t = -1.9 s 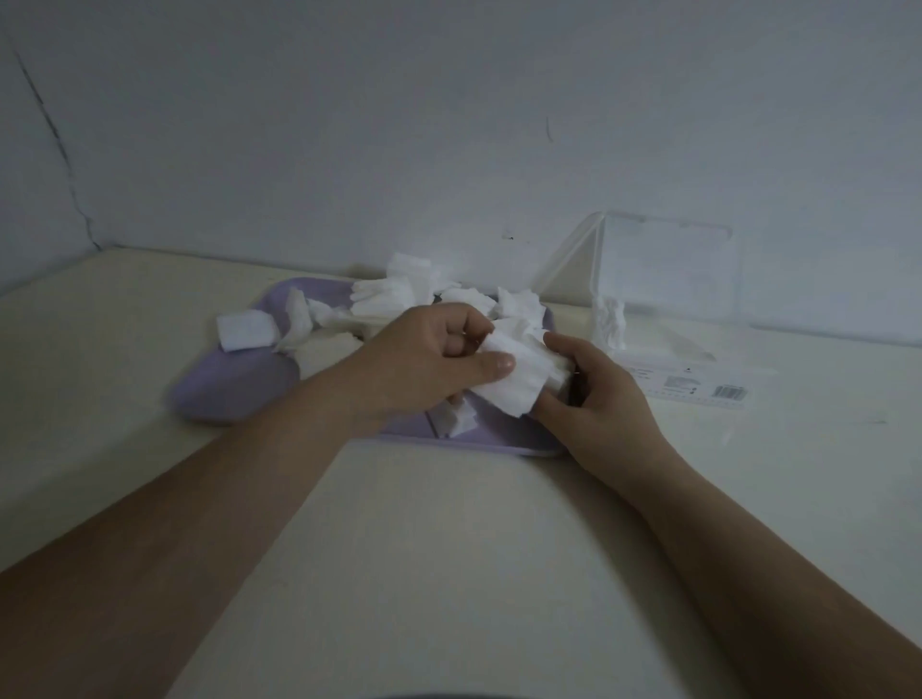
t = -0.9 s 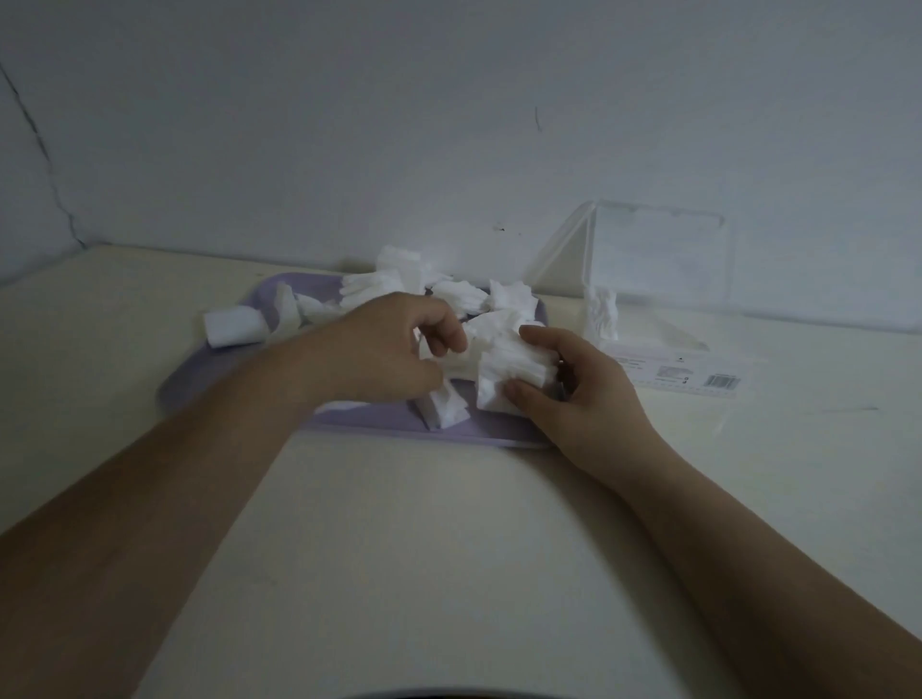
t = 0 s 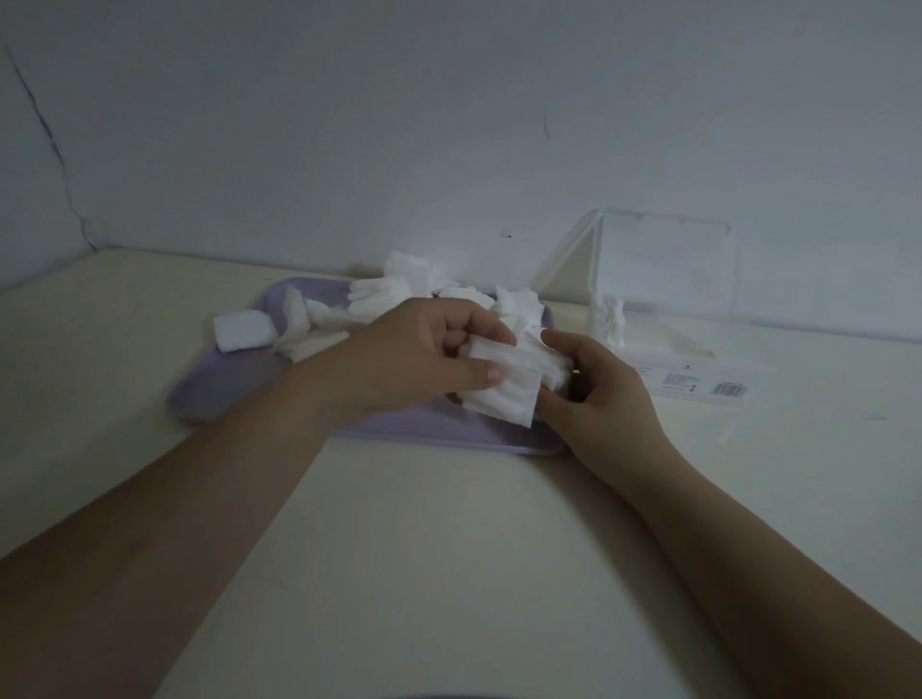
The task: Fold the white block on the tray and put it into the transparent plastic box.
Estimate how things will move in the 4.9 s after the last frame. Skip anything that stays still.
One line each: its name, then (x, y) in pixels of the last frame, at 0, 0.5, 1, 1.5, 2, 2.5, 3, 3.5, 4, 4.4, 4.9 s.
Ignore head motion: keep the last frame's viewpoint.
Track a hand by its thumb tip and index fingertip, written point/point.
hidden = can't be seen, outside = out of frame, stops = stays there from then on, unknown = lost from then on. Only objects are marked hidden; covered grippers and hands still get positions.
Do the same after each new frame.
stack of white cotton pads: (530, 375) (521, 387) (516, 385) (525, 382) (524, 380) (524, 381) (529, 380) (525, 378) (516, 380) (506, 382) (499, 375)
left hand: (505, 378)/(514, 348) (511, 389)/(505, 363) (515, 395)/(494, 365) (518, 390)/(491, 381) (497, 380)/(478, 376) (514, 383)/(492, 379) (519, 389)/(500, 381) (508, 378)/(491, 370) (506, 412)/(497, 342) (501, 422)/(485, 384) (506, 418)/(495, 388)
right hand: (525, 387)/(543, 334) (539, 397)/(540, 342) (527, 378)/(534, 342) (543, 369)/(548, 342) (546, 362)/(548, 339) (540, 360)/(547, 335) (549, 359)/(552, 337) (542, 367)/(546, 338) (513, 406)/(528, 330) (513, 413)/(524, 325) (514, 422)/(496, 319)

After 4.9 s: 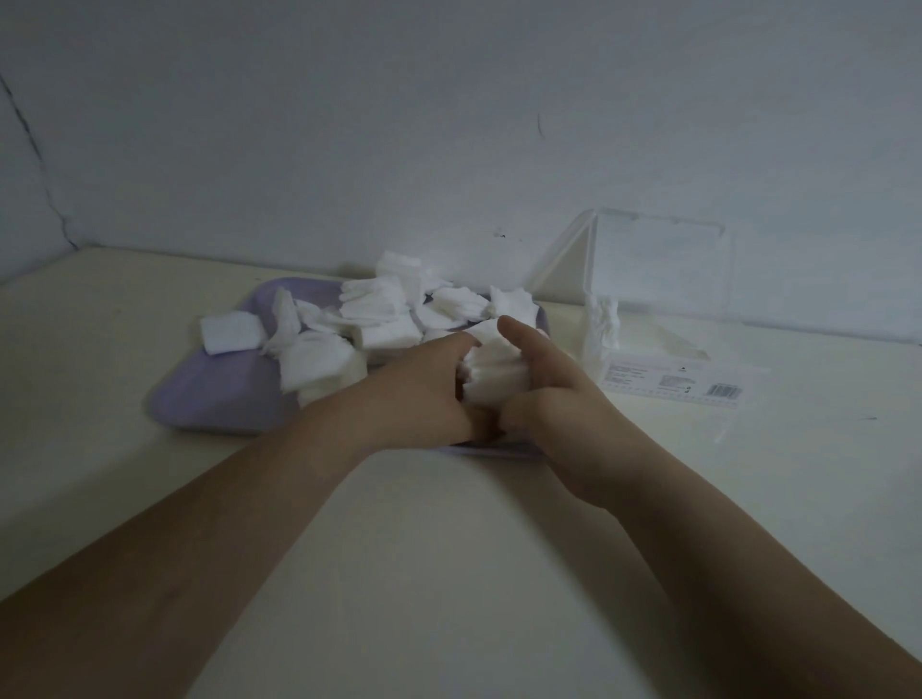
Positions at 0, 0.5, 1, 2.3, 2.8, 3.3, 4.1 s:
stack of white cotton pads: (494, 378) (497, 363) (612, 288) (626, 333) (641, 330) stops
stack of white cotton pads: (487, 333) (487, 333) (487, 333) (487, 333) (474, 343) (470, 350) (463, 298)
left hand: (501, 422)/(490, 392) (496, 392)/(489, 366) (622, 277)/(613, 289) (620, 320)/(607, 311) (430, 379)/(434, 354) (453, 358)/(452, 338) (432, 307)/(435, 303)
right hand: (510, 427)/(491, 322) (518, 404)/(502, 317) (644, 282)/(630, 295) (688, 337)/(674, 329) (494, 357)/(487, 328) (511, 346)/(490, 344) (503, 326)/(515, 297)

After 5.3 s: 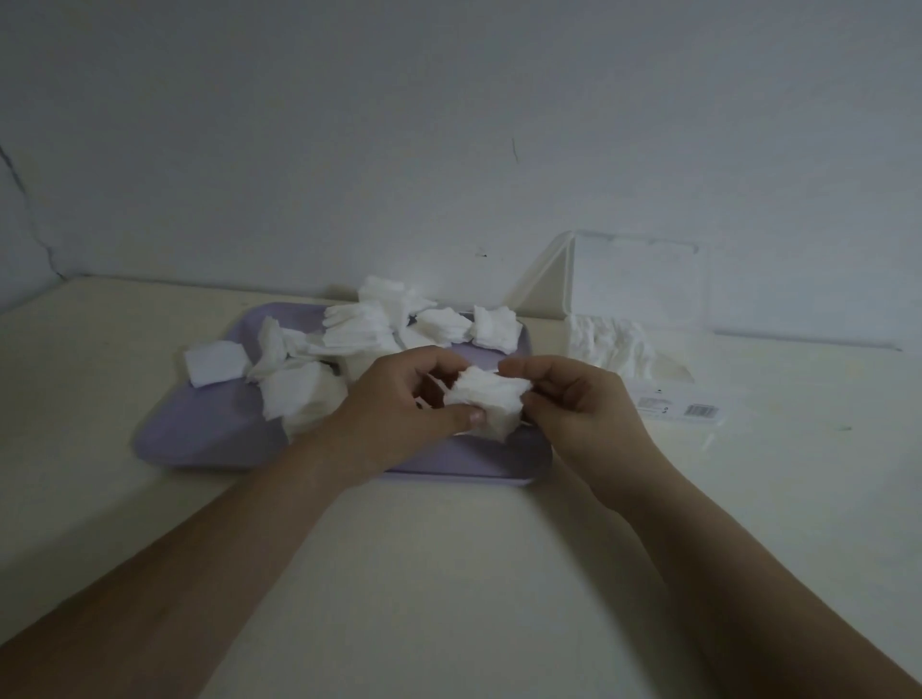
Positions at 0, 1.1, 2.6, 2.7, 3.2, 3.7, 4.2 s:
stack of white cotton pads: (487, 401) (473, 414) (480, 395) (481, 400) (478, 410) (483, 390) (643, 307)
left hand: (481, 421)/(477, 374) (461, 427)/(463, 405) (477, 400)/(470, 376) (478, 404)/(469, 381) (474, 435)/(476, 400) (475, 405)/(473, 391) (612, 312)/(620, 298)
right hand: (529, 403)/(504, 373) (495, 434)/(479, 365) (501, 403)/(493, 364) (501, 402)/(489, 367) (492, 418)/(483, 377) (494, 395)/(498, 349) (655, 309)/(645, 307)

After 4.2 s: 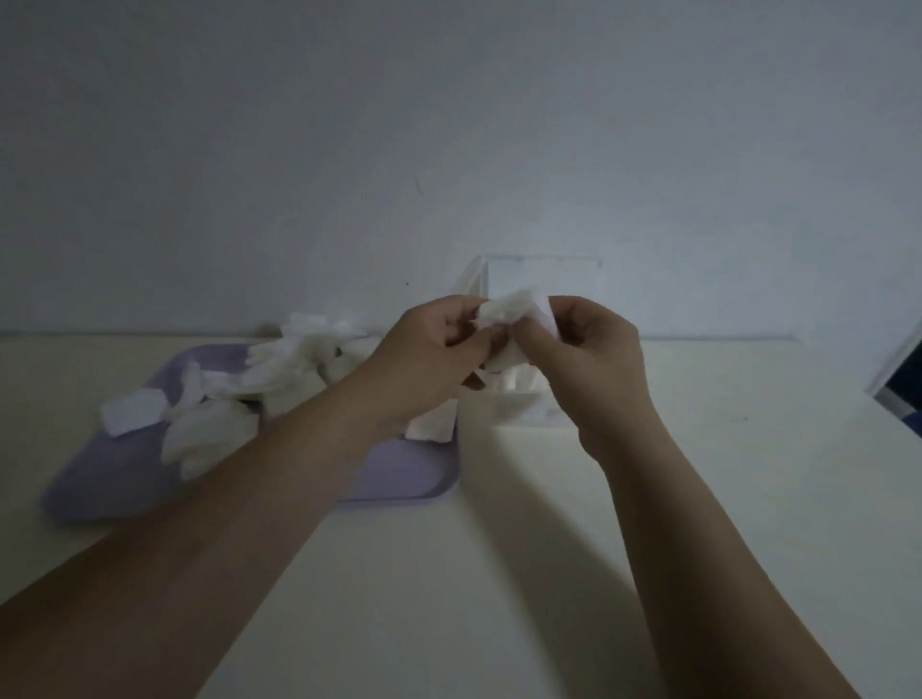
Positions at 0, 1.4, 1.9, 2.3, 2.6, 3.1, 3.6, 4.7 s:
stack of white cotton pads: (516, 326) (561, 364) stops
thin bunch of white cotton pads: (432, 422) (433, 417) (391, 409) (384, 407) (379, 401) (375, 411) (377, 417) (394, 415)
left hand: (498, 332)/(506, 318) (435, 415)/(439, 384) (411, 420)/(396, 406) (385, 413)/(393, 376) (369, 404)/(388, 379) (384, 418)/(391, 373) (384, 408)/(395, 389) (395, 414)/(387, 408)
right hand: (529, 326)/(522, 325) (591, 354)/(570, 328) (412, 421)/(423, 378) (426, 407)/(418, 410) (437, 403)/(435, 405) (421, 411)/(427, 409) (420, 416)/(411, 410) (410, 409)/(416, 413)

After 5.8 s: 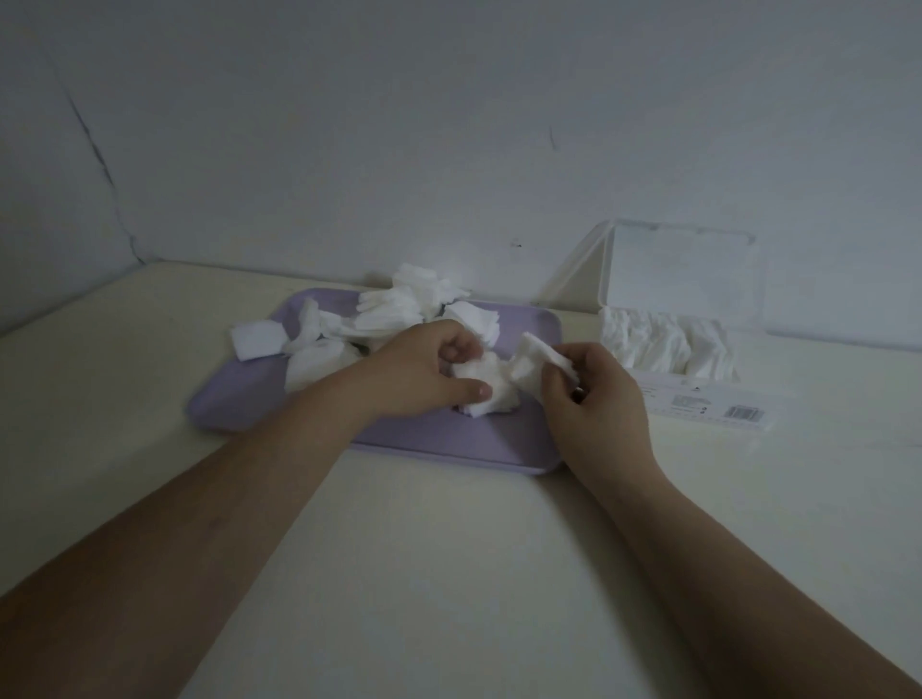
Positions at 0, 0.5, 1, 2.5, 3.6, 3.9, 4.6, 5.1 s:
stack of white cotton pads: (487, 383) (480, 372) (510, 396) (503, 388) (513, 387) (514, 387) (506, 390) (505, 392)
left hand: (486, 393)/(479, 360) (486, 391)/(482, 363) (499, 402)/(497, 370) (506, 414)/(510, 361) (501, 406)/(492, 381) (497, 420)/(490, 392) (482, 397)/(508, 372) (477, 380)/(505, 379)
right hand: (554, 371)/(547, 367) (548, 370)/(547, 360) (548, 396)/(516, 368) (533, 407)/(523, 346) (535, 397)/(527, 343) (532, 406)/(530, 352) stops

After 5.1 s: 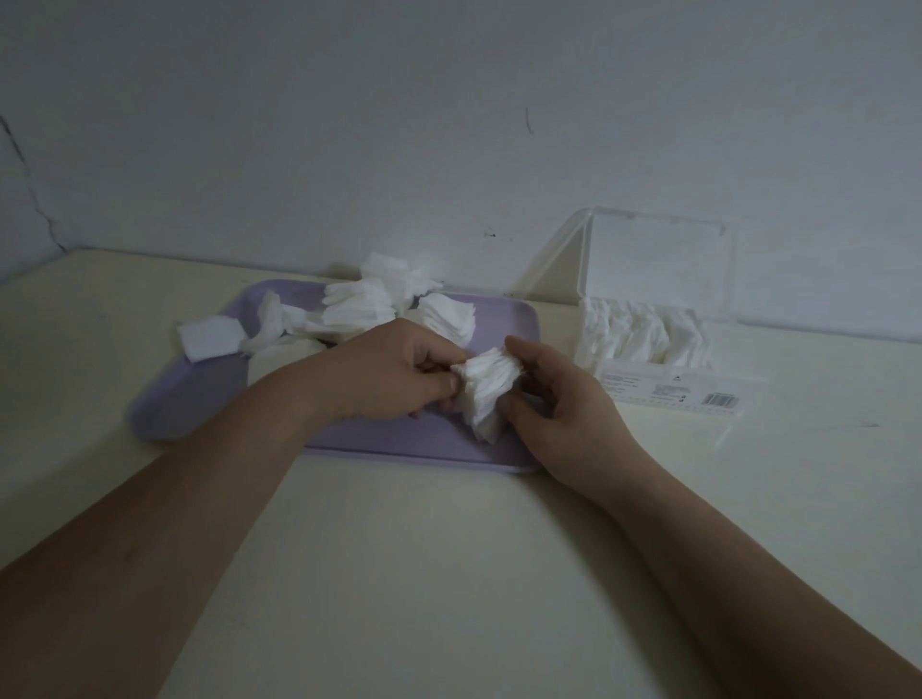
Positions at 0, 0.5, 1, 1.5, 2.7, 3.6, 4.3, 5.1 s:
stack of white cotton pads: (487, 388) (493, 380) (505, 377) (521, 371) (809, 316) (725, 355) (706, 357) (706, 357)
transparent plastic box with hinged lid: (660, 352) (660, 352) (660, 352) (660, 352) (660, 352) (653, 368) (655, 370) (646, 374)
left hand: (458, 376)/(488, 375) (487, 387)/(478, 371) (498, 412)/(505, 377) (531, 420)/(533, 322) (686, 344)/(736, 338) (693, 363)/(676, 371) (658, 359)/(649, 354) (353, 402)/(303, 331)
right hand: (512, 399)/(510, 344) (508, 390)/(514, 372) (506, 374)/(504, 369) (526, 360)/(525, 377) (783, 316)/(791, 315) (719, 355)/(713, 348) (730, 345)/(706, 319) (419, 407)/(431, 339)

